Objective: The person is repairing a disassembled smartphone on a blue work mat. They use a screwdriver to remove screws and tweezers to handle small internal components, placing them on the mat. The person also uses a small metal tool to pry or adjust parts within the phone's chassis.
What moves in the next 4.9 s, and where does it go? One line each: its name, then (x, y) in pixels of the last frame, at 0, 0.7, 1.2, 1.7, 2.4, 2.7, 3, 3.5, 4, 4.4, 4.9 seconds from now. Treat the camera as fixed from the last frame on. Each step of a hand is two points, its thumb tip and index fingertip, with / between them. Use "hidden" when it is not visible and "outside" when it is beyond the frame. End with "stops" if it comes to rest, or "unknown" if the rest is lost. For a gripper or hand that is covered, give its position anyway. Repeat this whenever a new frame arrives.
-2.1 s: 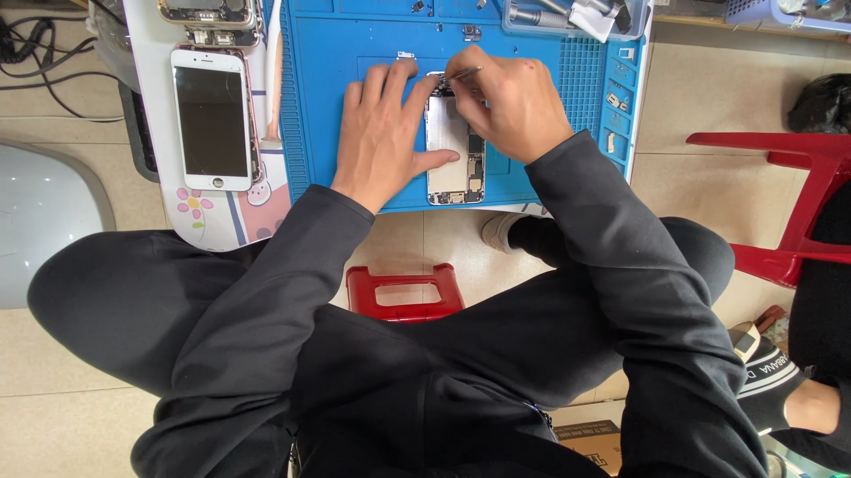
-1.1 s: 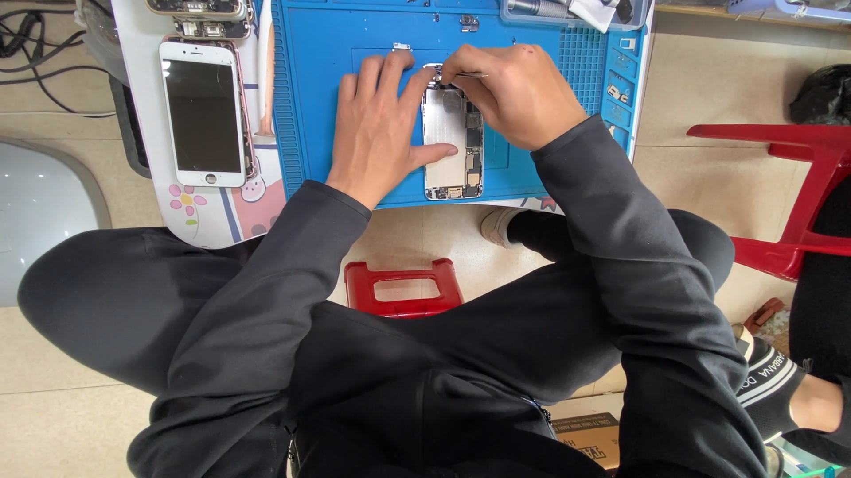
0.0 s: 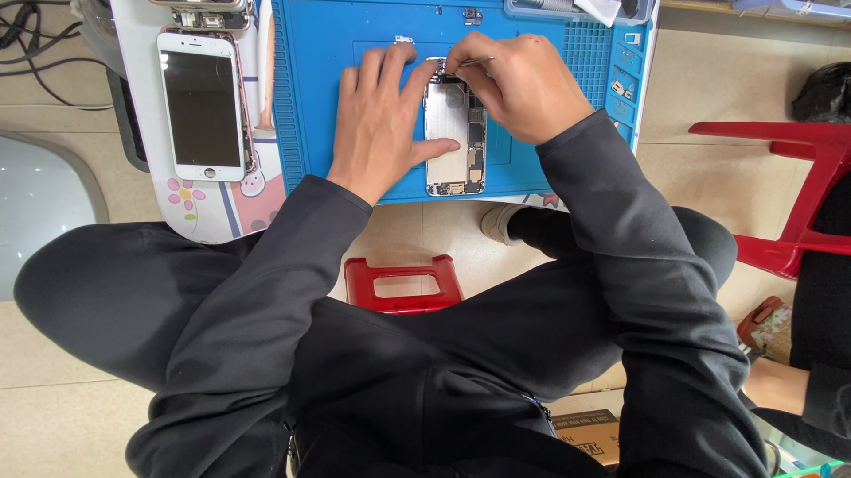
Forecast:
metal tweezers: (476, 61) (485, 54) (488, 50) (493, 36) (501, 32) (501, 32) (502, 33) (511, 39) (517, 38) (512, 40) (530, 53)
left hand: (455, 144)/(428, 65) (456, 144)/(428, 65) (456, 143)/(429, 66) (456, 144)/(429, 65) (457, 145)/(427, 66) (458, 146)/(426, 66) (458, 147)/(424, 63) (422, 83)/(425, 59) (442, 61)/(446, 53) (441, 59)/(449, 47) (437, 57)/(447, 41)
right hand: (461, 68)/(451, 64) (465, 65)/(458, 70) (469, 61)/(463, 73) (470, 51)/(465, 52) (475, 47)/(465, 54) (475, 48)/(463, 50) (478, 47)/(467, 47) (487, 47)/(470, 62) (492, 48)/(474, 60) (488, 50)/(470, 56) (501, 61)/(492, 57)

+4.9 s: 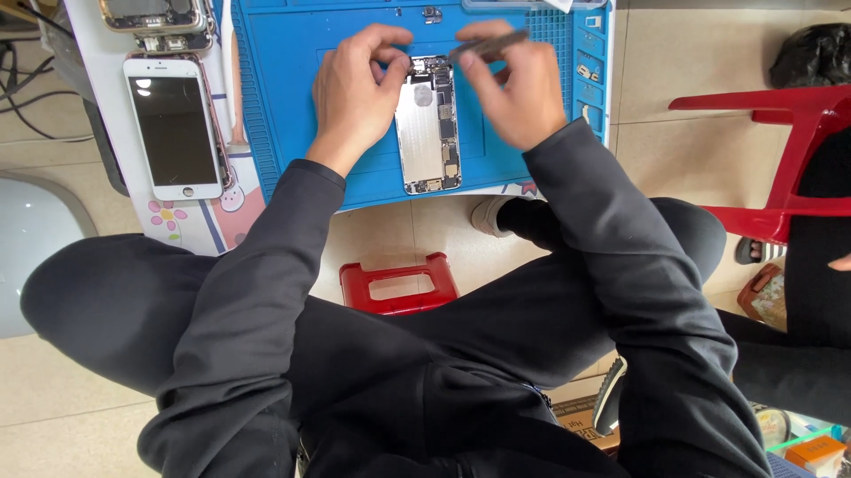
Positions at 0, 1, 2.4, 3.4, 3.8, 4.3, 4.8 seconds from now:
metal tweezers: (489, 45) (438, 121) (428, 122) (430, 121) (430, 123) (439, 118) (524, 107)
small black flex cable component: (415, 69) (413, 67) (408, 68) (408, 66) (410, 64) (409, 63) (413, 90)
left hand: (402, 58)/(410, 41) (409, 49)/(413, 33) (406, 49)/(409, 37) (406, 47)/(409, 33) (406, 48)/(411, 31) (405, 49)/(408, 33) (408, 88)/(410, 71)
right hand: (462, 56)/(454, 53) (424, 124)/(425, 124) (428, 131)/(421, 126) (426, 128)/(422, 126) (425, 129)/(422, 126) (426, 128)/(427, 122) (495, 86)/(486, 93)

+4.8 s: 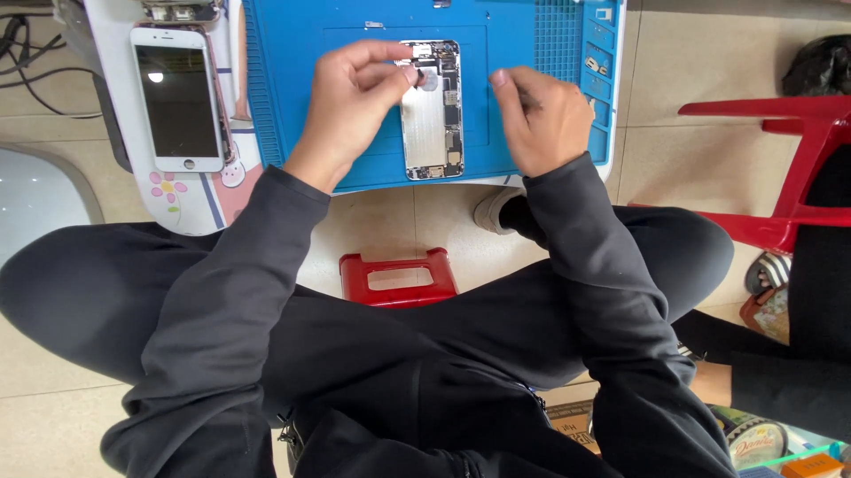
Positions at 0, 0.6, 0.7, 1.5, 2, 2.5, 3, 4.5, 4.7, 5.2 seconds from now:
metal tweezers: (528, 98) (451, 152) (442, 150) (436, 142) (432, 134) (432, 122) (444, 103) (486, 73) (486, 91) (509, 85)
small black flex cable component: (418, 77) (382, 127) (380, 126) (376, 121) (374, 116) (378, 109) (391, 91) (368, 75) (362, 73) outside
left hand: (412, 73)/(415, 57) (374, 117)/(372, 99) (371, 117)/(368, 99) (371, 116)/(365, 98) (365, 115)/(367, 95) (375, 101)/(374, 83) (386, 85)/(384, 68) (373, 82)/(376, 57) (371, 79)/(372, 54) outside
right hand: (499, 75)/(490, 83) (403, 145)/(407, 142) (398, 144)/(402, 139) (392, 136)/(397, 132) (396, 122)/(387, 125) (393, 110)/(387, 112) (399, 91)/(396, 94) (443, 68)/(446, 67) (449, 88)/(452, 82) (471, 81)/(475, 82)

